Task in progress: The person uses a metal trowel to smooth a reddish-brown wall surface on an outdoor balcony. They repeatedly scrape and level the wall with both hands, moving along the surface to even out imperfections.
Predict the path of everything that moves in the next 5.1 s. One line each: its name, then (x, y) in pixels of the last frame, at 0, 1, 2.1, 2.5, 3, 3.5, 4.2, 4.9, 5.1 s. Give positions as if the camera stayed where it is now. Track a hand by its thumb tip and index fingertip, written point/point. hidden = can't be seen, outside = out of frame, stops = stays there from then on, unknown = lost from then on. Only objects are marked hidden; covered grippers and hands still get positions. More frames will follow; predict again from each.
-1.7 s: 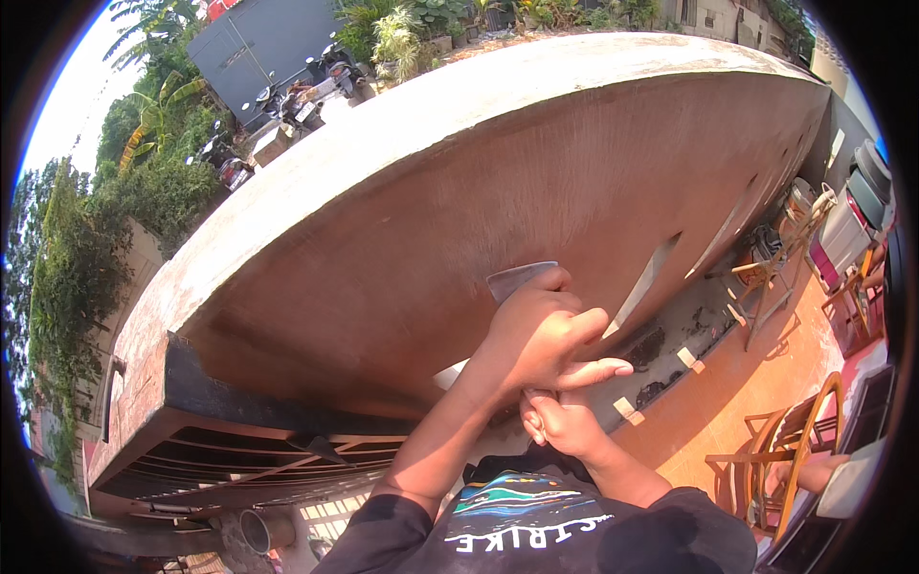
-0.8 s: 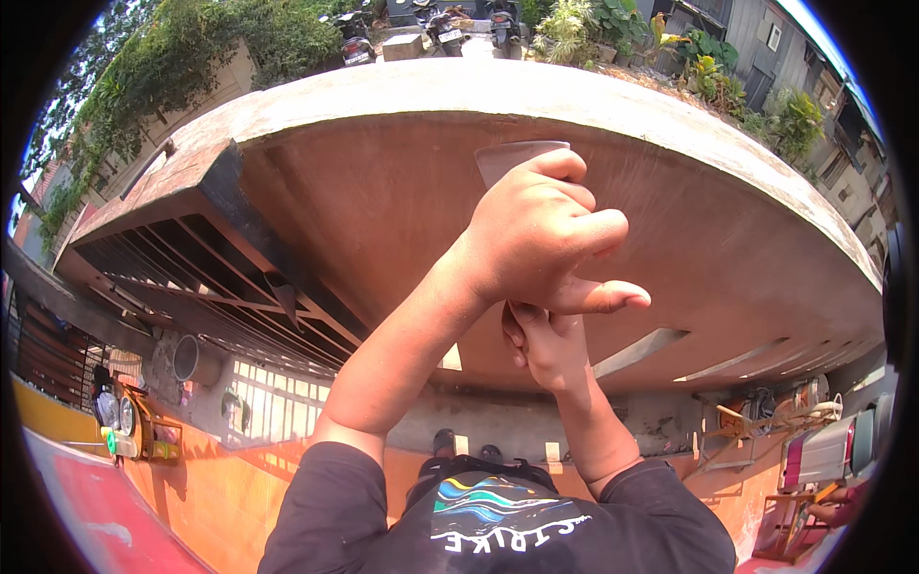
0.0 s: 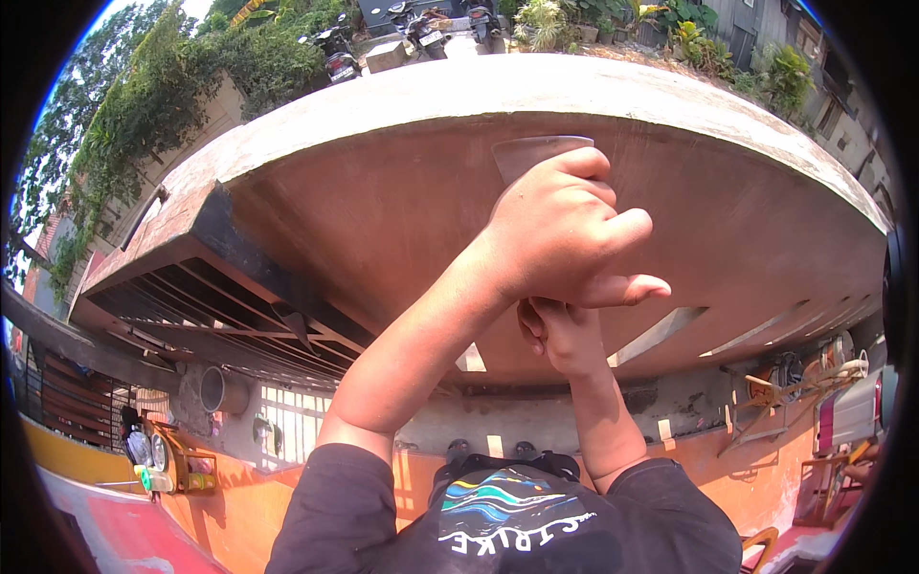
metal putty knife with pale handle: (537, 159) (501, 290) (518, 279) (538, 252) (517, 276) (526, 263) (539, 274) (532, 265) (521, 269)
left hand: (637, 307)/(584, 270) (575, 354)/(539, 321) (572, 388)/(546, 344) (571, 391)/(545, 342) (575, 384)/(543, 340) (573, 383)/(545, 339) (586, 368)/(549, 332) (596, 369)/(552, 327) (580, 374)/(542, 332)
right hand: (531, 321)/(534, 341) (483, 344)/(482, 355) (484, 369)/(485, 365) (488, 367)/(484, 379) (490, 363)/(489, 375) (492, 361)/(491, 381) (521, 367)/(522, 373) (532, 377)/(526, 381) (532, 387)/(525, 385)

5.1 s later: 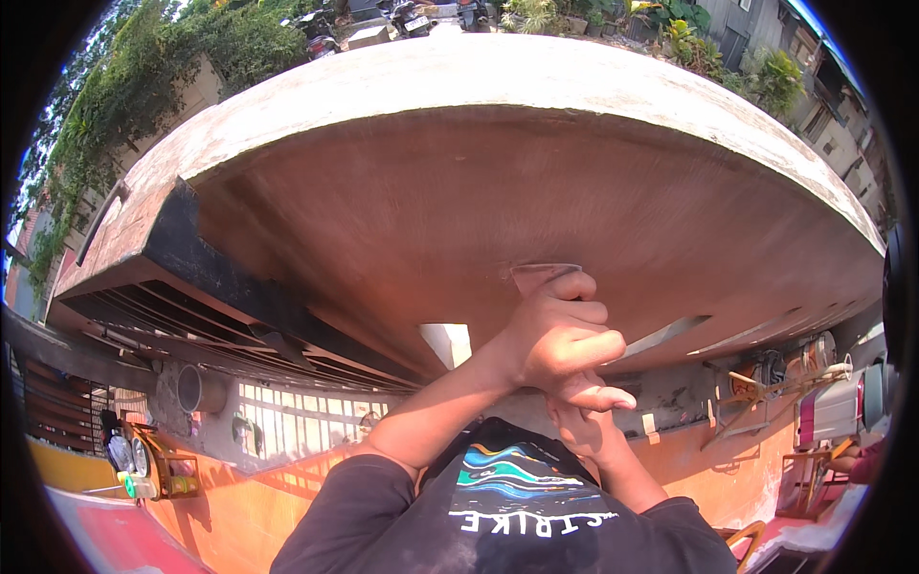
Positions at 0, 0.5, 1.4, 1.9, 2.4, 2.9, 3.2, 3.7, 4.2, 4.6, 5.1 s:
metal putty knife with pale handle: (543, 281) (529, 283) (543, 281) (537, 283) (579, 287) (536, 280) (525, 282) (548, 287) (557, 266) (532, 282) (545, 251)
left hand: (613, 402)/(575, 358) (596, 413)/(562, 366) (599, 413)/(568, 366) (599, 404)/(567, 362) (598, 407)/(576, 365) (605, 401)/(578, 362) (609, 395)/(575, 360) (594, 402)/(565, 364) (604, 404)/(566, 359) (592, 407)/(563, 362) (595, 396)/(564, 358)
right hand: (547, 405)/(540, 404) (527, 415)/(519, 404) (530, 394)/(523, 389) (510, 386)/(506, 395) (520, 370)/(503, 388) (503, 371)/(492, 378) (508, 372)/(500, 383) (511, 378)/(499, 399) (510, 381)/(500, 396) (498, 377)/(490, 401) (501, 378)/(495, 403)

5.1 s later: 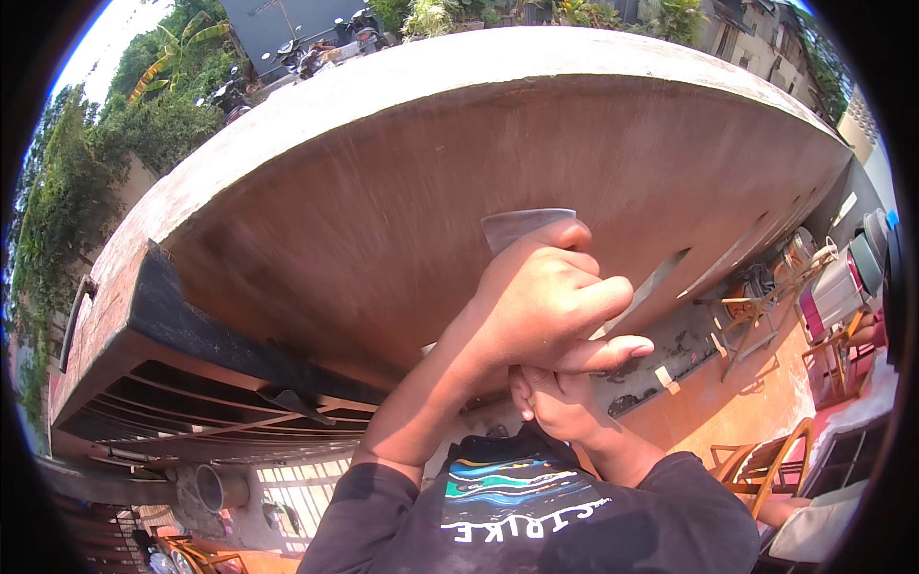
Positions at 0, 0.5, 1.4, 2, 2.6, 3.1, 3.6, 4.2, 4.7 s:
metal putty knife with pale handle: (524, 231) (527, 282) (519, 288) (526, 276) (562, 368) (606, 388) (578, 319) (549, 314) (562, 295)
left hand: (621, 346)/(579, 321) (628, 348)/(590, 326) (628, 368)/(587, 340) (632, 365)/(591, 330) (619, 366)/(601, 338) unknown
right hand: (522, 368)/(525, 394) (528, 370)/(527, 390) (521, 379)/(517, 392) (526, 370)/(527, 388) (552, 376)/(549, 384) (595, 436)/(588, 420) (591, 378)/(576, 355) (555, 375)/(542, 362) (562, 368)/(549, 361)

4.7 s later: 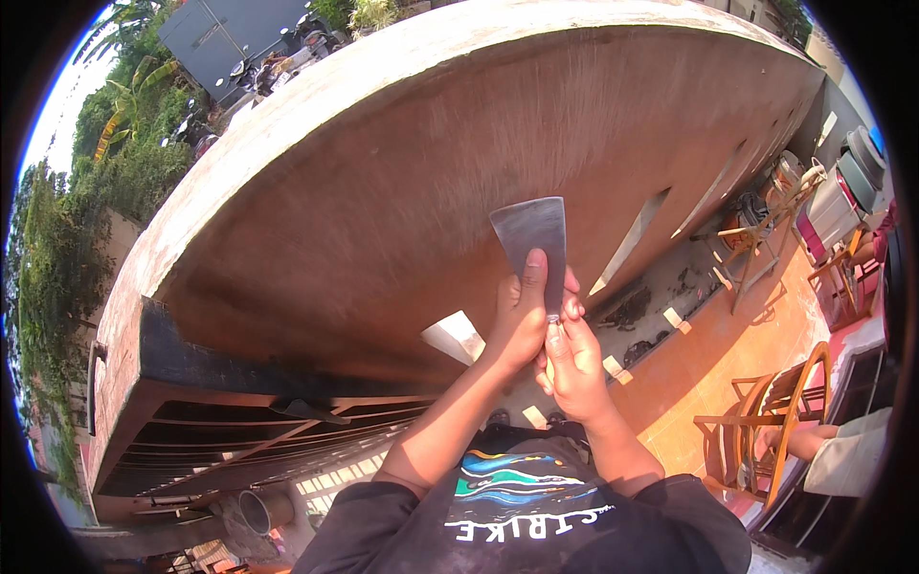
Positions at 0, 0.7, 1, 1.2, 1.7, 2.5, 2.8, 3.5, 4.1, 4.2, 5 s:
metal putty knife with pale handle: (538, 258) (528, 226) (525, 226) (530, 268) (522, 215) (537, 270) (532, 268) (541, 259) (533, 262) (540, 225) (530, 276)
left hand: (529, 252)/(568, 292) (522, 238)/(564, 274) (520, 229)/(565, 263) (515, 235)/(556, 273) (518, 231)/(561, 268) (528, 233)/(566, 277) (527, 237)/(565, 283) (533, 252)/(567, 297) (527, 242)/(564, 291) (521, 241)/(562, 289) (533, 251)/(563, 298)

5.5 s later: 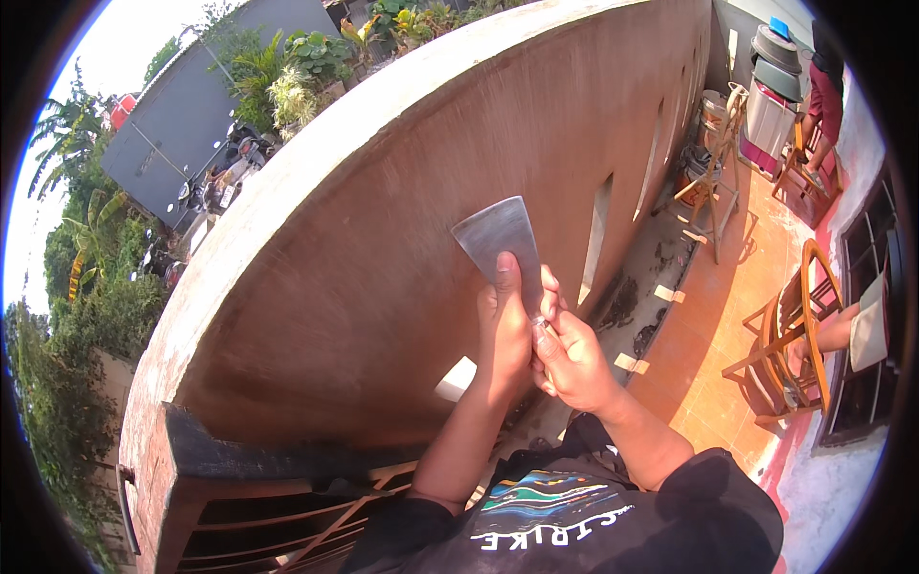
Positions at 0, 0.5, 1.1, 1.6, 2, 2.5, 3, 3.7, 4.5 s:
metal putty knife with pale handle: (508, 255) (506, 297) (513, 296) (511, 262) (503, 271) (509, 297) (552, 418) (517, 526) (457, 538)
dark sandpaper sheet: (349, 488) (349, 488) (349, 488) (349, 488) (349, 488) (349, 488) (349, 488) (349, 488) (559, 313)
left hand: (498, 279)/(544, 307) (497, 271)/(543, 307) (504, 285)/(548, 316) (496, 280)/(547, 308) (495, 270)/(545, 300) (492, 282)/(544, 303) (544, 416)/(566, 401) (506, 535)/(518, 510) (443, 534)/(472, 528)
right hand: (538, 344)/(529, 348) (526, 350)/(522, 351) (533, 355)/(531, 357) (536, 351)/(535, 353) (538, 337)/(536, 345) (553, 355)/(544, 354) (609, 382)/(605, 380) (435, 497)/(412, 464) (555, 328)/(563, 346)

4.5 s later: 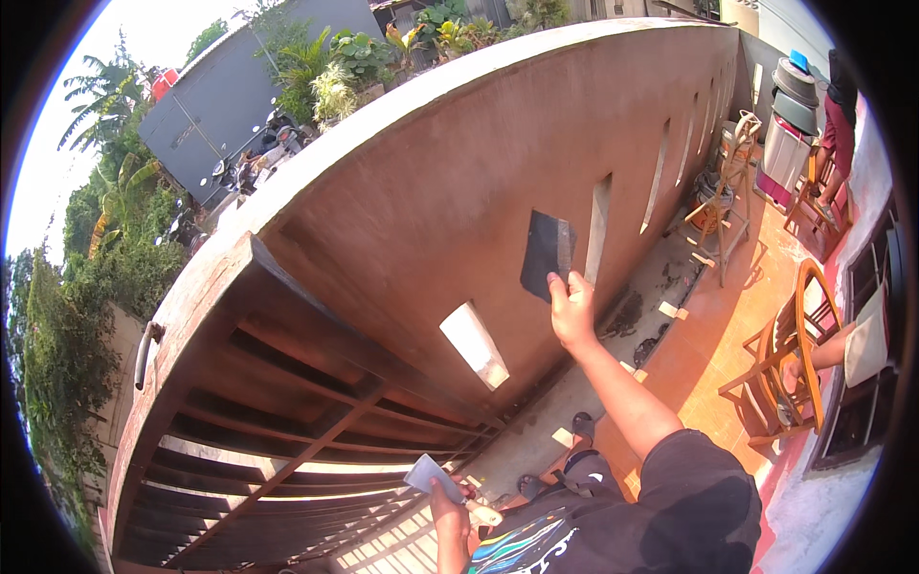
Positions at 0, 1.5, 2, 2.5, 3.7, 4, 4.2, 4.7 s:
metal putty knife with pale handle: (441, 486) (421, 500) (446, 473) (485, 451) (472, 445) (446, 465) (431, 477) (426, 492)
dark sandpaper sheet: (547, 257) (528, 66) (595, 91) (627, 102) (575, 103) (440, 289) (404, 375) (337, 370)
left hand: (427, 480)/(456, 479) (416, 490)/(447, 499) (442, 457)/(468, 473) (490, 436)/(509, 453) (467, 436)/(496, 448) (441, 461)/(470, 472) (425, 471)/(455, 482) (420, 486)/(451, 494)
right hand: (545, 275)/(551, 291) (512, 116)/(503, 100) (558, 108)/(559, 96) (598, 125)/(598, 116) (528, 175)/(522, 146) (481, 315)/(464, 302) (441, 404)/(417, 375) (371, 404)/(370, 383)

